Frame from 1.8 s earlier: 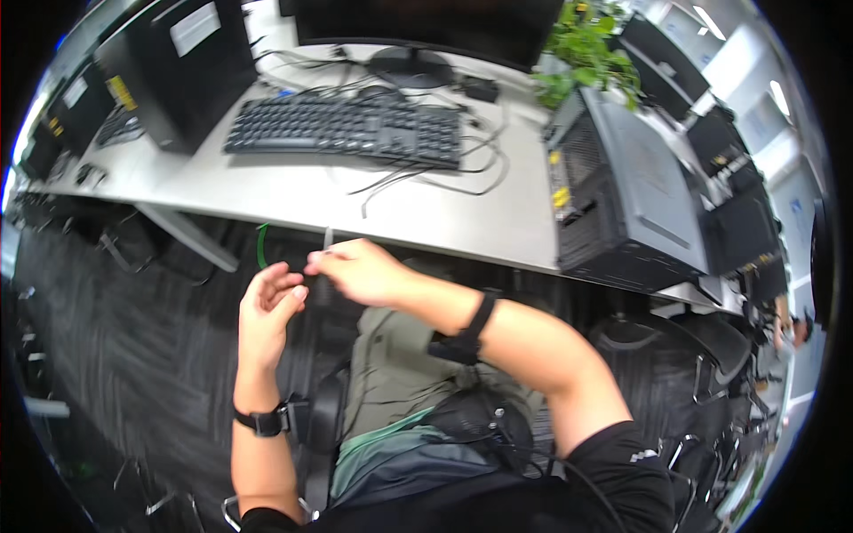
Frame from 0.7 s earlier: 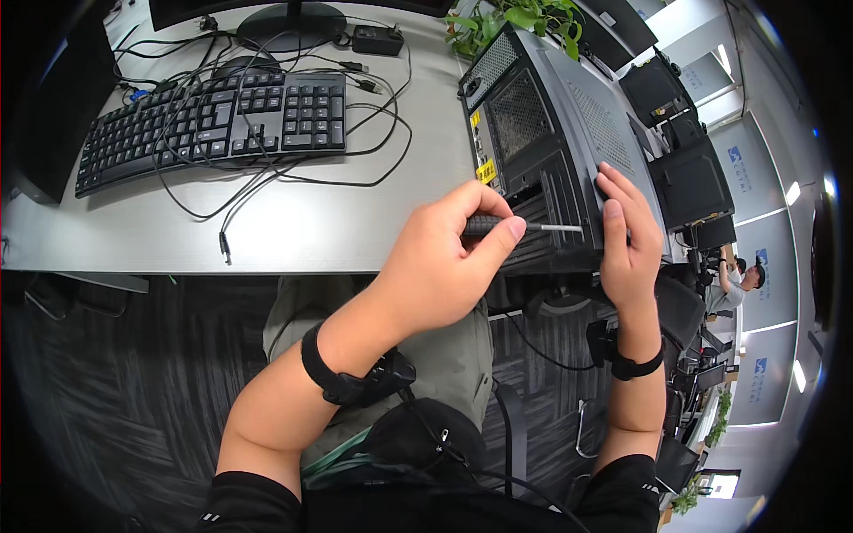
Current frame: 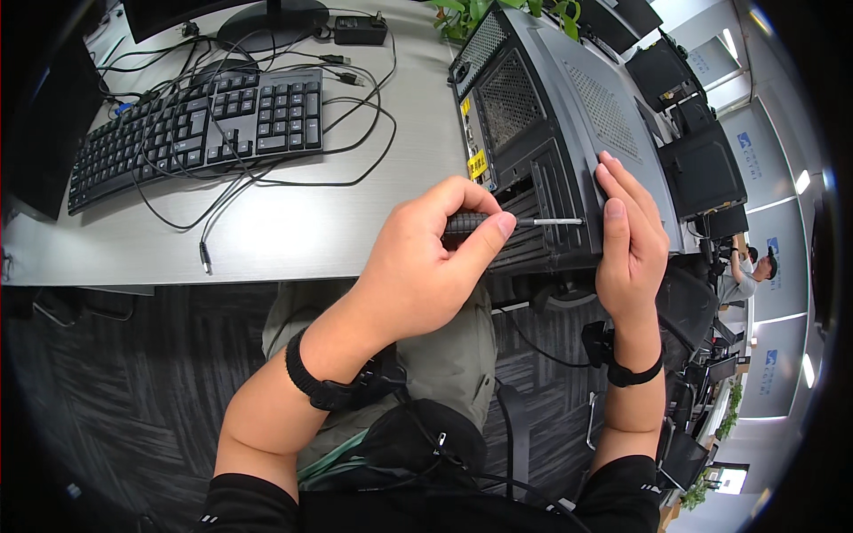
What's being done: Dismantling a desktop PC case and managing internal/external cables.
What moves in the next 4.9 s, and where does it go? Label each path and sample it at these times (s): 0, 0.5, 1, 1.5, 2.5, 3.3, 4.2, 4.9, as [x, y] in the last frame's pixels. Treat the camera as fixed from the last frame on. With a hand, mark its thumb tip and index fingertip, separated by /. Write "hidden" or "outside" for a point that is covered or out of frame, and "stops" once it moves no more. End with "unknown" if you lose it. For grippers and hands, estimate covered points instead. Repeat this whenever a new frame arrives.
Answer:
black-handled screwdriver: [507, 223] [517, 224] [514, 224] [527, 225] [522, 222] [524, 218] [522, 222] [526, 211]
left hand: [503, 226]/[492, 224] [506, 240]/[504, 220] [514, 239]/[504, 219] [508, 226]/[484, 235] [523, 224]/[501, 217] [514, 226]/[495, 220] [522, 218]/[507, 208] [511, 212]/[495, 193]
right hand: [613, 198]/[603, 170] [602, 214]/[596, 185] [567, 242]/[592, 181] [567, 242]/[591, 179] [567, 239]/[588, 181] [569, 233]/[593, 204] [572, 227]/[582, 206] unknown

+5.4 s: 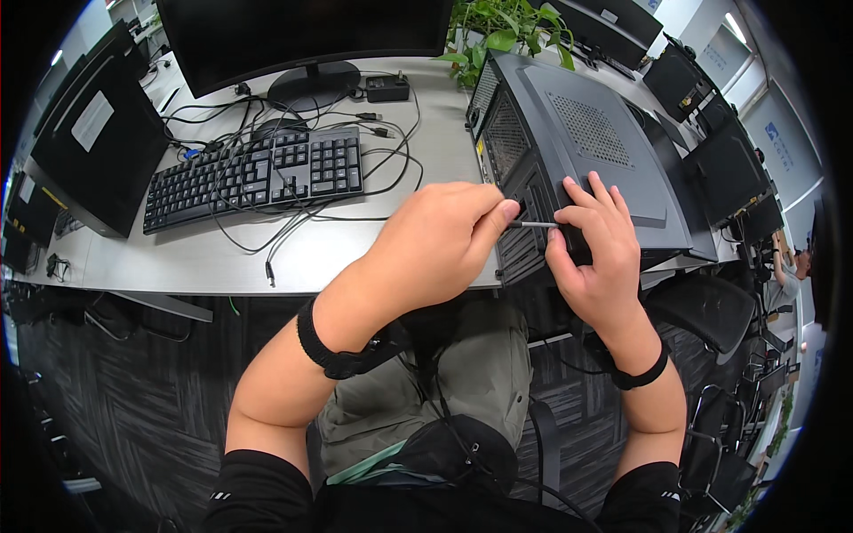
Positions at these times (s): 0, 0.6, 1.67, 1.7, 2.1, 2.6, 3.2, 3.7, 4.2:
black-handled screwdriver: [513, 224] [512, 228] [446, 241] [442, 238] [426, 242] [424, 254] stops
left hand: [500, 229]/[490, 210] [509, 232]/[493, 213] [457, 259]/[439, 262] [454, 255]/[436, 258] [436, 250]/[423, 255] [431, 265]/[420, 266] stops
right hand: [562, 234]/[566, 215] [577, 228]/[575, 213] [561, 234]/[564, 218] [561, 234]/[564, 217] [562, 230]/[569, 215] [563, 230]/[566, 216] [567, 227]/[569, 209] [566, 224]/[573, 219] [576, 222]/[573, 209]

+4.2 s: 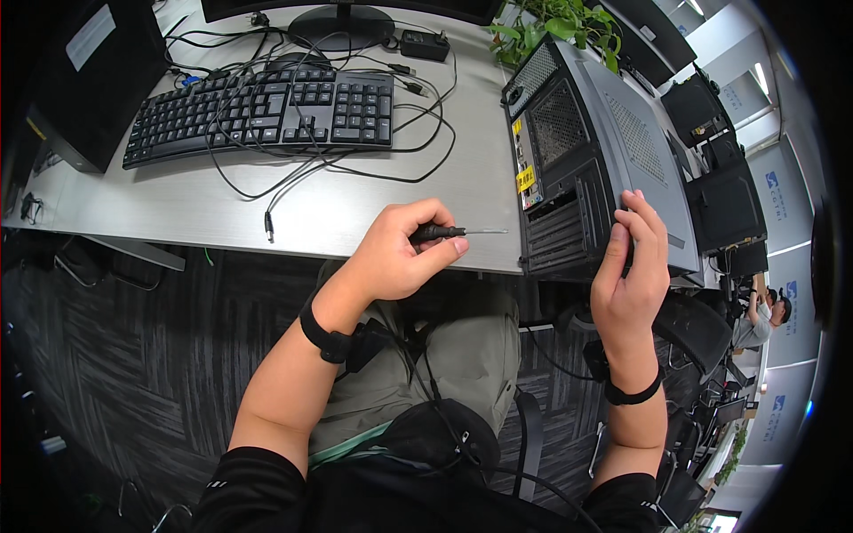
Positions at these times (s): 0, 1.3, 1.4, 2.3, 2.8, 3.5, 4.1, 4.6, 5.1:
black-handled screwdriver: [450, 232] [505, 33] [508, 36] [505, 40] [510, 34] stops
left hand: [459, 247]/[445, 243] [502, 26]/[502, 32] [503, 26]/[502, 32] [501, 31]/[502, 38] [509, 20]/[505, 29] [507, 24]/[505, 32] [506, 21]/[490, 27] stops
right hand: [622, 227]/[624, 215] [591, 27]/[579, 25] [583, 30]/[573, 29] [575, 40]/[564, 41] stops

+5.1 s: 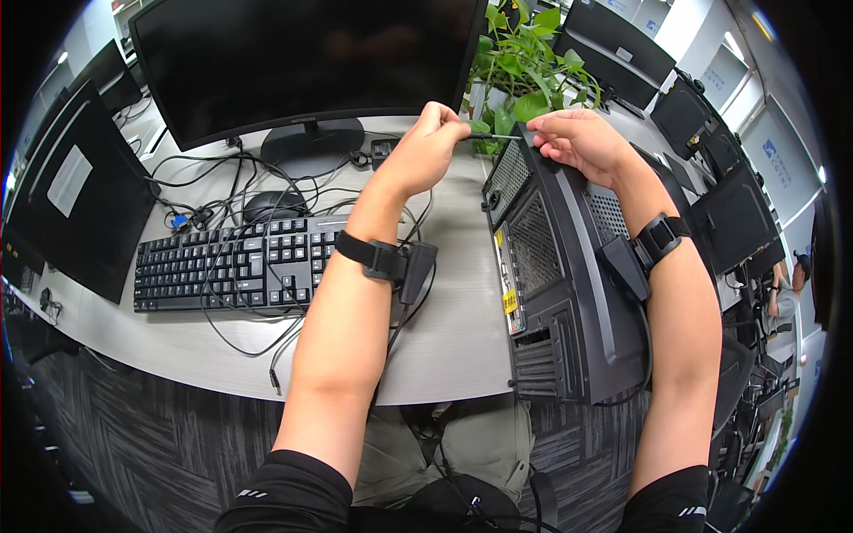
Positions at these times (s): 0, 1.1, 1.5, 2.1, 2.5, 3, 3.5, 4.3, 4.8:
black-handled screwdriver: [477, 136] [472, 132] [472, 133] [469, 134] [470, 132] [471, 135] [475, 131] [448, 90] [456, 89]
left hand: [464, 115]/[458, 128] [462, 117]/[450, 124] [465, 119]/[455, 130] [465, 122]/[454, 128] [463, 117]/[449, 126] [462, 110]/[448, 144] [469, 108]/[455, 141] [420, 70]/[427, 109] [428, 69]/[434, 106]
right hand: [540, 124]/[529, 127] [538, 122]/[530, 129] [537, 122]/[530, 129] [537, 122]/[530, 129] [535, 124]/[530, 130] [527, 144]/[523, 137] [524, 148]/[525, 139] [527, 139]/[526, 139] [527, 126]/[523, 128]

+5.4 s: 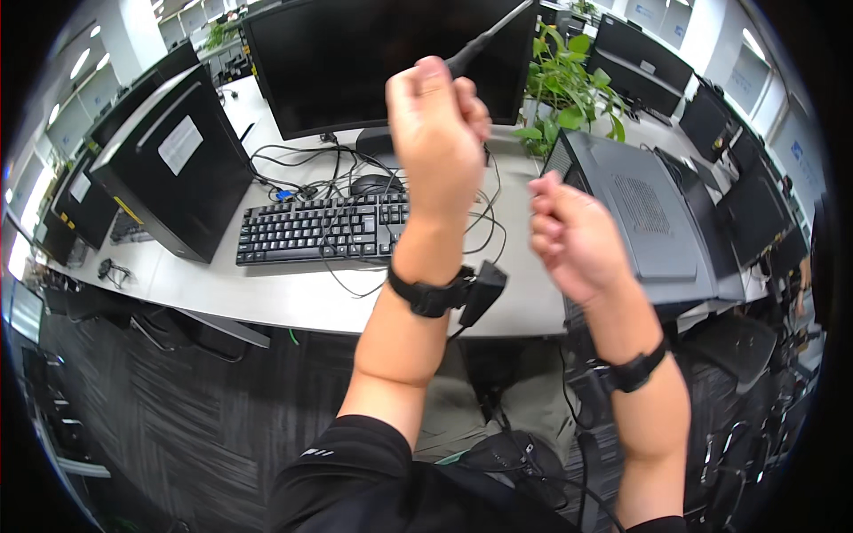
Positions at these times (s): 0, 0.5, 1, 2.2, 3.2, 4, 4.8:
black-handled screwdriver: [473, 48] [344, 277] [341, 291] [488, 280] [493, 292] [504, 211] [378, 178]
black wired keyboard: [349, 231] [349, 231] [349, 231] [349, 231] [337, 218] [273, 87] [251, 128]
black USB cable: hidden hidden hidden hidden hidden [407, 203] [346, 180]
left hand: [420, 64]/[446, 89] [299, 285]/[326, 285] [300, 296]/[324, 294] [393, 296]/[389, 291] [284, 280]/[275, 201] [204, 230]/[192, 142] [181, 268]/[183, 179]
right hand: [548, 178]/[532, 192] [509, 226]/[517, 233] [515, 230]/[524, 227] [477, 274]/[473, 291] [470, 288]/[479, 314] [473, 200]/[465, 200] [348, 180]/[362, 163]

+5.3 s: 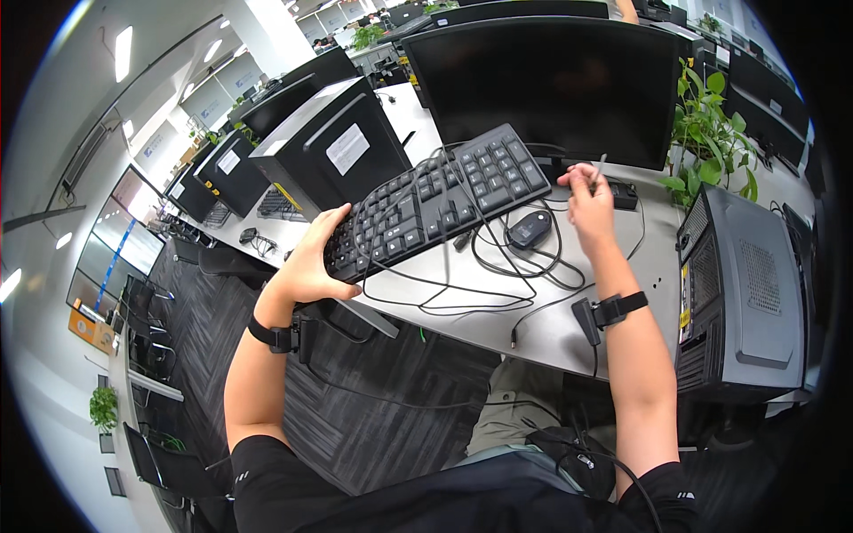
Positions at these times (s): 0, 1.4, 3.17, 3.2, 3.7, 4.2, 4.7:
black-handled screwdriver: [594, 181] [533, 141] [640, 97] [645, 102] [627, 151] [637, 205] [616, 198]
black wired keyboard: [437, 200] [383, 172] [391, 195] [386, 189] [364, 173] [292, 154] [361, 161]
black USB cable: [553, 220] [500, 178] [556, 158] [557, 154] [568, 135] [593, 272] [569, 269]
left hand: [353, 290]/[350, 209] [326, 291]/[326, 204] [335, 280]/[340, 210] [333, 278]/[336, 208] [315, 274]/[318, 204] [287, 250]/[280, 179] [335, 252]/[322, 182]
right hand: [574, 170]/[568, 170] [513, 148]/[515, 156] [612, 78]/[591, 69] [615, 82]/[594, 73] [605, 144]/[605, 151] [621, 207]/[620, 216] [602, 196]/[609, 202]

